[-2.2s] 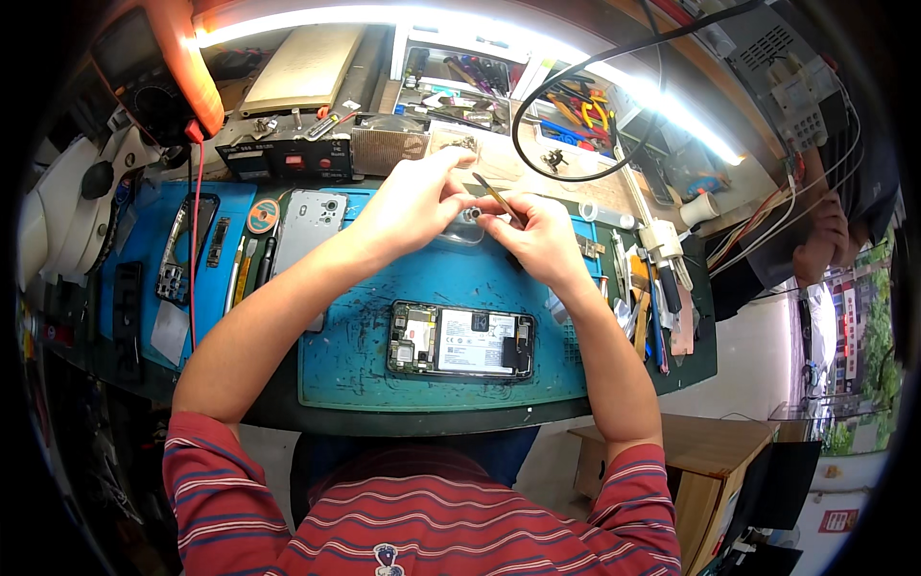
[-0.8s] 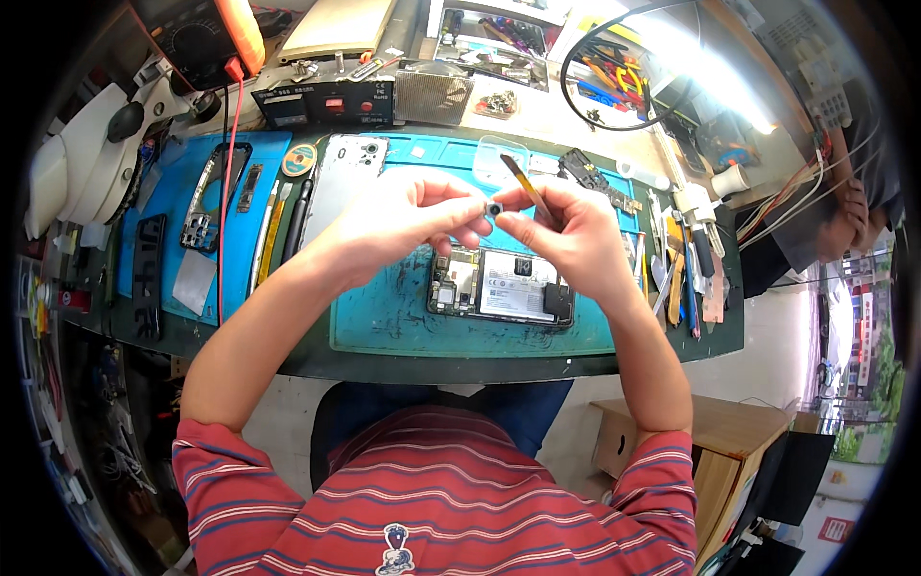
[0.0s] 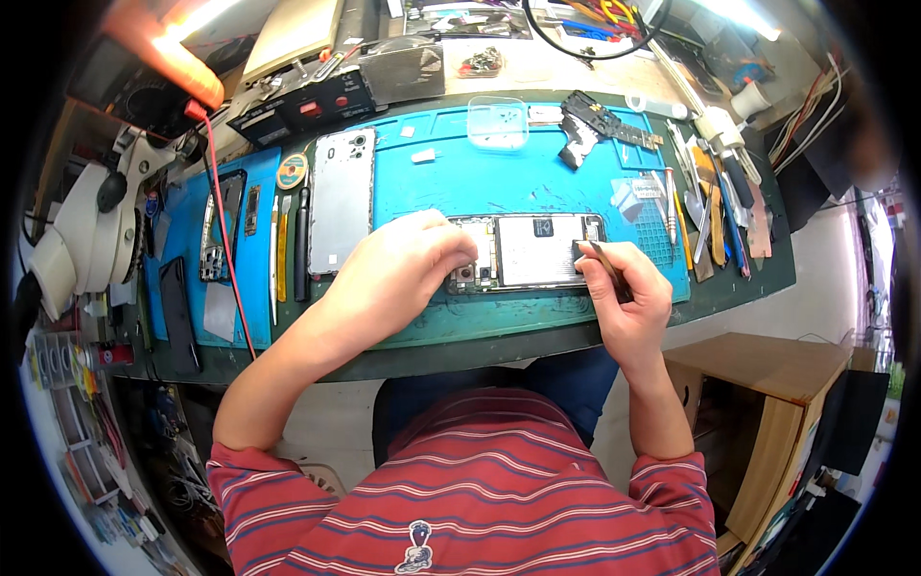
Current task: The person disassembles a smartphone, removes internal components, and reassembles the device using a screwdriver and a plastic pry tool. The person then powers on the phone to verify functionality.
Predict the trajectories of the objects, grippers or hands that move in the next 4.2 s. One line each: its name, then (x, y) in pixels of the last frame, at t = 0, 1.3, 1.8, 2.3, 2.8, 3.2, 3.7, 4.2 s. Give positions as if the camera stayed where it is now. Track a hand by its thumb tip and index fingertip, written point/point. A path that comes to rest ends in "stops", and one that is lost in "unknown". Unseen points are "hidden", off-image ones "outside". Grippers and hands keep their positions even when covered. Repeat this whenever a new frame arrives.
metal tweezers with yellow band: (609, 269) (595, 272) (561, 302) stops
left hand: (458, 259)/(464, 254) (436, 307)/(452, 259) (433, 321)/(456, 274) (425, 318)/(455, 276) stops
right hand: (582, 262)/(585, 246) (550, 267)/(528, 255) (494, 307)/(489, 273) stops

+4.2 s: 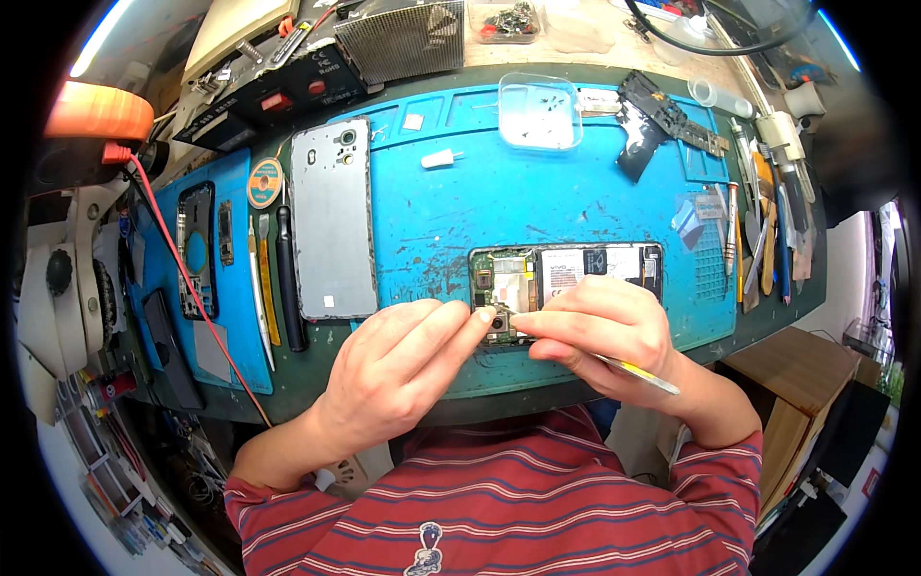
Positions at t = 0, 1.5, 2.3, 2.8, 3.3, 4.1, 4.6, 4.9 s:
metal tweezers with yellow band: (613, 361) (693, 338) (629, 428) (603, 395) (619, 367) (613, 365) (696, 210) (703, 230)
left hand: (442, 351)/(481, 315) (487, 332)/(527, 253) (494, 384)/(471, 315) (423, 370)/(354, 351) (419, 372)/(359, 351) (423, 364)/(370, 342) (535, 351)/(522, 258) (539, 336)/(519, 226)
right hand: (529, 352)/(525, 324) (671, 298)/(684, 281) (602, 377)/(601, 342) (579, 356)/(577, 346) (570, 355)/(573, 349) (584, 347)/(549, 316) (689, 183)/(711, 159) (642, 115)/(659, 66)

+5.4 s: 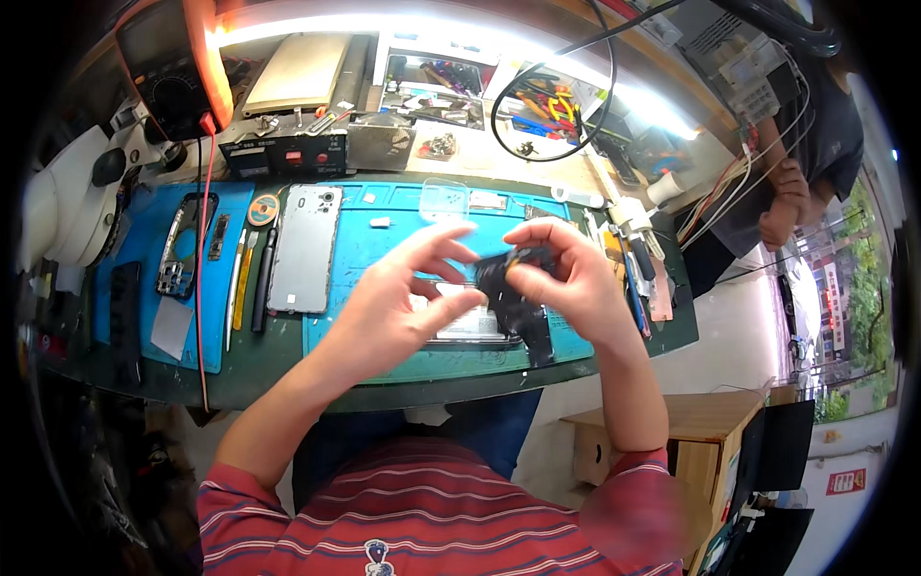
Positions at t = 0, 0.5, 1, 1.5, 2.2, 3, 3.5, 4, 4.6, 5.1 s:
black motherboard cover with graphite sheet: (515, 292) (484, 409) (490, 336) (421, 315) (424, 313) (418, 309) (422, 316) (433, 313) (428, 316) (421, 314)
left hand: (472, 300)/(469, 244) (437, 406)/(447, 375) (396, 359)/(390, 309) (388, 352)/(386, 310) (399, 389)/(405, 345) (398, 376)/(399, 322) (411, 348)/(406, 256) (398, 347)/(410, 261) (396, 340)/(420, 272) (391, 345)/(409, 288)
right hand: (515, 271)/(515, 241) (499, 440)/(488, 395) (493, 363)/(496, 306) (435, 348)/(418, 295) (439, 352)/(414, 299) (437, 348)/(408, 298) (441, 346)/(414, 297) (453, 375)/(437, 344) (448, 375)/(435, 344) (415, 358)/(439, 289)

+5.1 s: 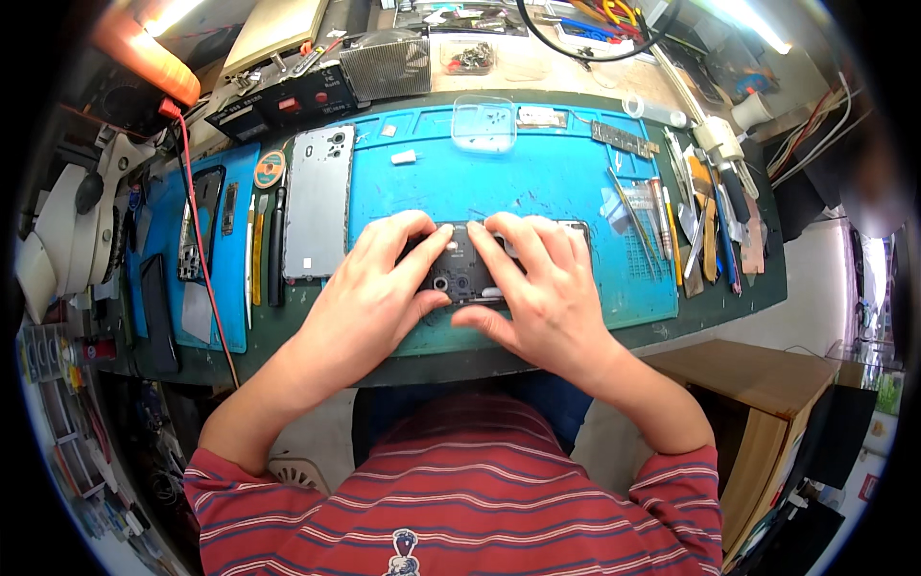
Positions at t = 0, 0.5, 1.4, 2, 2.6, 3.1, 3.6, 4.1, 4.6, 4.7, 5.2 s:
small clear plastic screw box: (484, 125) (484, 125) (484, 125) (484, 125) (484, 125) (481, 129) (478, 152) (493, 147) (488, 145) (486, 145) (502, 163)
copper and silver precision screwdriver: (662, 219) (662, 219) (662, 219) (662, 219) (657, 194) (614, 216) (641, 170) hidden hidden hidden (526, 151)
left hand: (431, 303)/(446, 235) (436, 309)/(454, 236) (433, 304)/(455, 235) (430, 298)/(443, 224) (449, 212)/(438, 156) (461, 159)/(476, 80) (443, 173)/(492, 103) (441, 166)/(488, 114) (448, 166)/(459, 144) (447, 166)/(459, 146) (407, 135)/(421, 126)
right hand: (460, 319)/(484, 233) (459, 331)/(482, 238) (499, 341)/(482, 308) (454, 313)/(459, 238) (658, 192)/(667, 191) (621, 214)/(626, 195) (630, 184)/(631, 170) (505, 155)/(500, 141) (502, 156)/(502, 138) (501, 157)/(503, 136) (504, 182)/(498, 150)

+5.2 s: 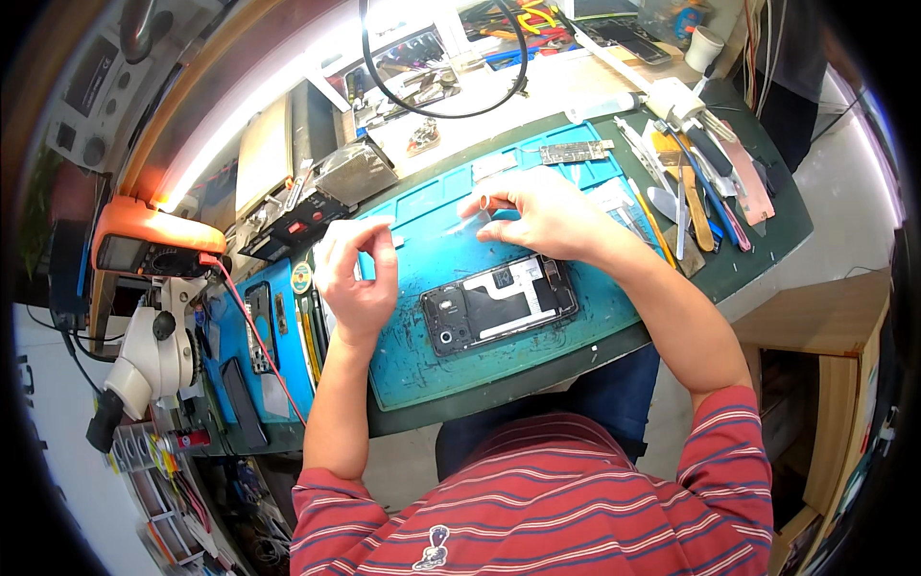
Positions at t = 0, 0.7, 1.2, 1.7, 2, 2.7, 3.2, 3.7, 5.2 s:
small clear plastic screw box: (472, 219) (515, 198) stops
copper and silver precision screwdriver: (485, 203) (586, 129) (587, 118) (536, 184) (487, 199) (467, 235) (470, 285) (450, 315) (455, 307)
left hand: (385, 228)/(390, 219) (451, 244)/(444, 235) (449, 239)/(442, 234) (426, 235)/(420, 215) (450, 249)/(443, 219) (443, 274)/(435, 246) (456, 320)/(461, 282) (453, 321)/(458, 289) (460, 315)/(465, 300)
right hand: (478, 235)/(466, 208) (555, 133)/(570, 131) (555, 119)/(565, 106) (525, 133)/(506, 147) (477, 208)/(472, 150) (466, 235)/(461, 183) (476, 285)/(443, 244) (480, 311)/(426, 301) (478, 296)/(432, 251)

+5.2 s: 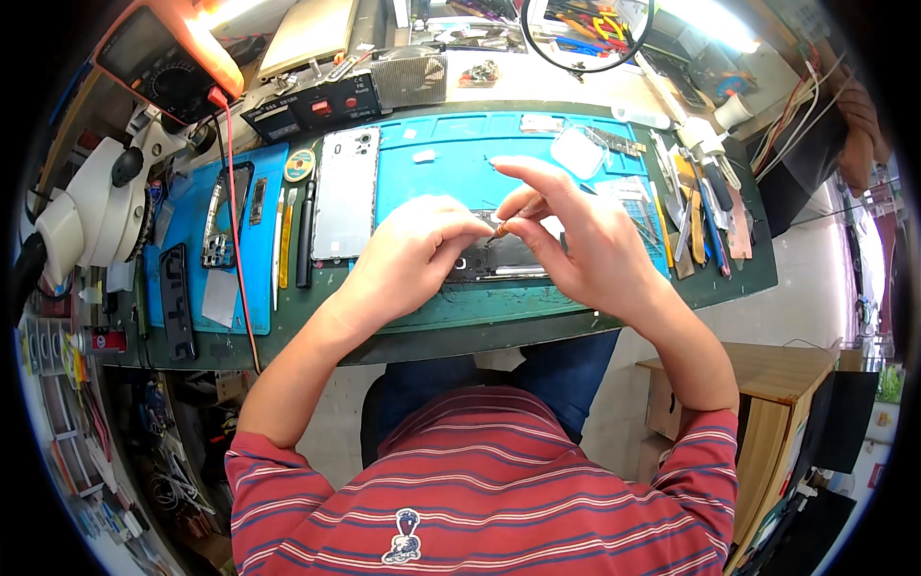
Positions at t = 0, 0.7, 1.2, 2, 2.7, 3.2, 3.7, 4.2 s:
left hand: (473, 248)/(482, 234) (470, 255)/(482, 238) (478, 251)/(473, 238) (477, 249)/(480, 236) (464, 236)/(473, 221) (481, 154)/(478, 146) (483, 156)/(475, 148) (479, 161)/(483, 145)
right hand: (518, 226)/(502, 162) (513, 232)/(481, 182) (521, 227)/(504, 163) (511, 231)/(492, 164) (514, 232)/(479, 178) (511, 236)/(495, 162) (497, 233)/(471, 163) (511, 209)/(488, 134)

